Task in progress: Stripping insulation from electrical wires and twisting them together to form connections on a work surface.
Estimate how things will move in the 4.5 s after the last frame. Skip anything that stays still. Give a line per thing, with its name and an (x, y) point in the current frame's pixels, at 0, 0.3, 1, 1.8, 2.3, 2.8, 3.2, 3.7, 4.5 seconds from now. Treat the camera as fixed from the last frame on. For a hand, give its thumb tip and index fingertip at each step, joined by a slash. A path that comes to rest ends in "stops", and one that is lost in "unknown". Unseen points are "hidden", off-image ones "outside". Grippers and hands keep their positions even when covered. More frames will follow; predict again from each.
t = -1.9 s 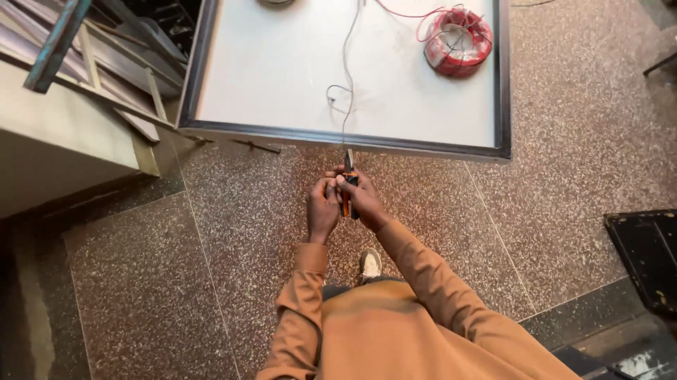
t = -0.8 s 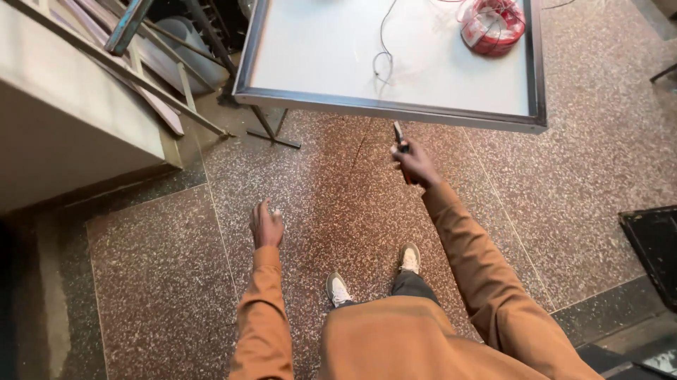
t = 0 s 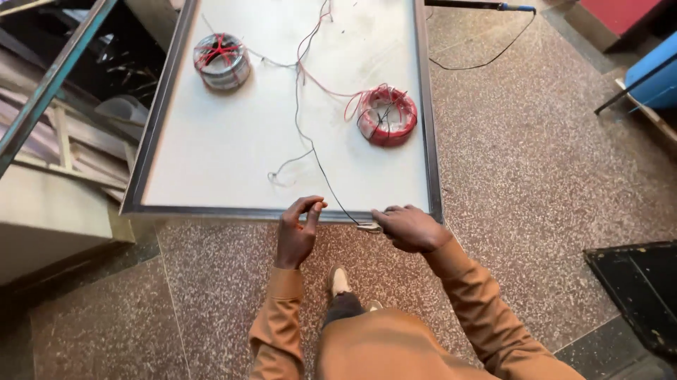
pliers with black and orange handles: (377, 227) (393, 158) (376, 139) (344, 145) (310, 171) (315, 158) (357, 124) (391, 108) (356, 56)
coil of red wire: (386, 115) (386, 115) (335, 134) (292, 245) (206, 255) (223, 176) (207, 160) stops
long red wire: (323, 89) (323, 89) (323, 89) (321, 132) (309, 133) (312, 111) (316, 80) stops
left hand: (318, 203)/(324, 199) (366, 166)/(370, 156) (313, 136)/(297, 126) (275, 238)/(265, 213) (177, 258)/(175, 252) (191, 176)/(192, 174) (236, 121)/(217, 114) (347, 100)/(343, 98) (318, 76)/(312, 76)
right hand: (399, 236)/(373, 213) (391, 162)/(387, 133) (364, 135)/(359, 131) (338, 133)/(325, 128) (295, 167)/(289, 164) (298, 160)/(296, 148) (343, 124)/(338, 116) (384, 106)/(373, 103) (355, 63)/(341, 57)

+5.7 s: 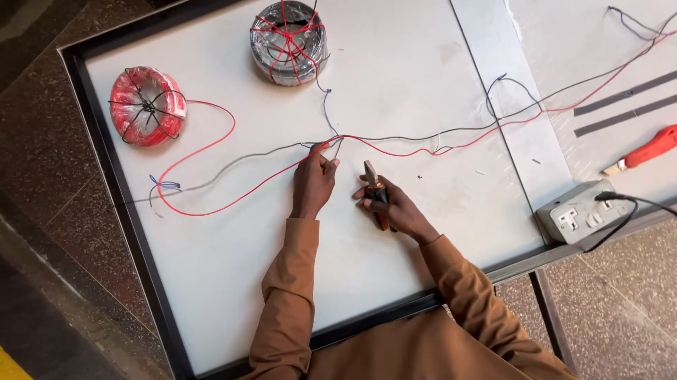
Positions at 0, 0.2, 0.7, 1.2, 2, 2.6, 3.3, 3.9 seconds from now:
pliers with black and orange handles: (376, 191) (378, 192) (377, 194) (370, 193) (363, 163) (364, 162) (350, 143) (349, 128)
long red wire: (333, 140) (331, 147) (331, 158) (332, 142) stops
long black wire with blue leads: (338, 136) (338, 136) (338, 136) (338, 136) (323, 125) (323, 115) (326, 134) (319, 127)
left hand: (336, 161)/(328, 150) (338, 170)/(330, 146) (342, 178)/(341, 158) (330, 206)/(327, 197) (305, 133)/(312, 116) (316, 106)/(307, 93) (319, 136)/(319, 133) (310, 133)/(311, 132)
right hand: (366, 204)/(360, 179) (366, 204)/(361, 178) (365, 205)/(362, 180) (362, 206)/(358, 182) (351, 177)/(348, 138) (354, 174)/(347, 150) (346, 157)/(337, 142) (348, 140)/(343, 129)

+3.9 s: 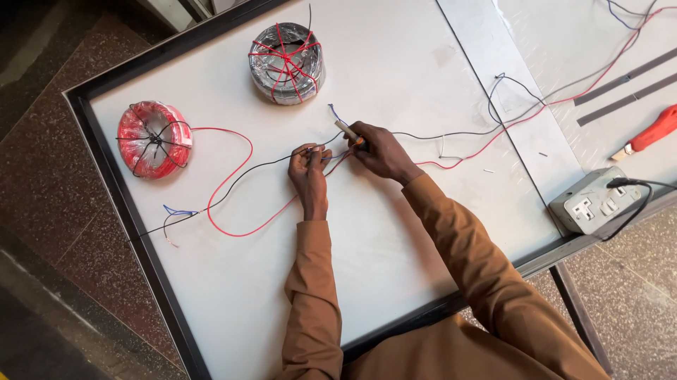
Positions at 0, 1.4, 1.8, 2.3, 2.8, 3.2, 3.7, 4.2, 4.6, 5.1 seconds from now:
pliers with black and orange handles: (355, 139) (393, 185) (374, 186) (362, 164) (374, 180) (375, 176) (366, 170) (379, 169) (380, 183) (378, 213)
long red wire: (341, 161) (364, 149) (358, 141) (350, 144) (355, 156) (370, 153) (359, 158) (361, 160) (360, 171) (366, 140)
long black wire with blue leads: (329, 142) (357, 142) (357, 142) (357, 142) (357, 142) (357, 142) (357, 142) (357, 142) (357, 142) (368, 145)
left hand: (317, 148)/(317, 146) (353, 156)/(357, 148) (347, 144)/(353, 144) (346, 148)/(356, 143) (336, 161)/(346, 151) (337, 152)/(344, 152) (335, 152)/(345, 153) (339, 152)/(348, 152) (374, 181)/(370, 175) (347, 149)/(354, 144)
right hand: (355, 151)/(349, 141) (387, 192)/(386, 168) (365, 196)/(362, 173) (353, 182)/(350, 167) (363, 186)/(363, 172) (364, 186)/(363, 172) (357, 180)/(359, 174) (364, 176)/(369, 170) (378, 197)/(373, 185) (368, 219)/(364, 185)

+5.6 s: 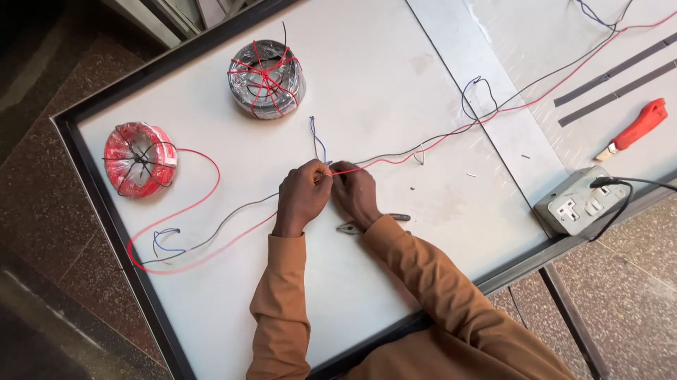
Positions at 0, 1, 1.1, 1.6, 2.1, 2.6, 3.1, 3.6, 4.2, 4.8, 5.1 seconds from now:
long red wire: (334, 173) (343, 156) (343, 156) (348, 156) (345, 160) (348, 154) (347, 155) (342, 153) (347, 158) (342, 157) (341, 156)
long black wire with blue leads: (333, 165) (330, 150) (328, 149) (331, 151) (327, 153) (329, 154) (338, 157) (333, 156) (330, 163) stops
left hand: (327, 178)/(330, 182) (337, 162)/(340, 156) (337, 162)/(341, 157) (342, 158)/(345, 160) (342, 158)/(344, 159) (341, 159)/(349, 157) (340, 162)/(348, 159) (340, 148)/(346, 150) (340, 166)/(349, 162) (340, 151)/(345, 152) (340, 151)/(346, 153)
right hand: (330, 175)/(330, 171) (351, 156)/(347, 155) (353, 155)/(349, 154) (356, 150)/(351, 150) (348, 160)/(343, 143) (353, 153)/(353, 156) (350, 155)/(353, 157) (343, 167)/(344, 158) (356, 160)/(354, 158) (351, 171)/(345, 160) (345, 162)/(343, 164)

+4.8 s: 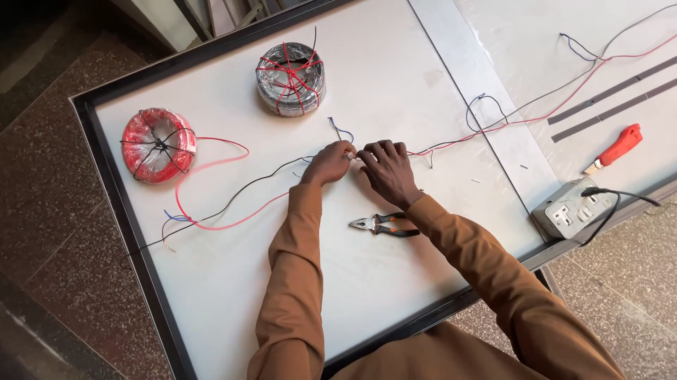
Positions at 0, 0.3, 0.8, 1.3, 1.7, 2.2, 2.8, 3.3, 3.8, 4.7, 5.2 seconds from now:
right hand: (364, 168)/(361, 156) (359, 159)/(358, 160) (368, 158)/(365, 156) (377, 149)/(375, 150) (362, 161)/(359, 162) (365, 160)/(360, 157) (363, 152)/(366, 163) (365, 155)/(363, 153) (360, 161)/(357, 163) (364, 164)/(367, 142) (366, 160)/(363, 154)

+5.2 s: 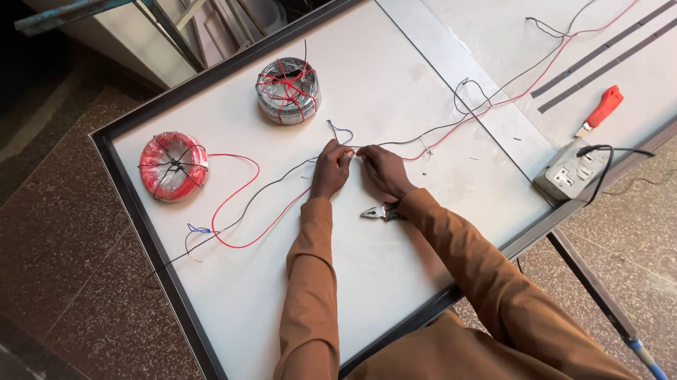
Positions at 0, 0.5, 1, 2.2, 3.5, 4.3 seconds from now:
long red wire: (354, 154) (353, 151) (354, 149) (353, 150) (351, 151) (340, 168)
left hand: (350, 152)/(354, 152) (349, 150)/(352, 152) (352, 149)/(355, 150) (350, 148)/(353, 149) (348, 148)/(351, 150) (318, 186)/(316, 189)

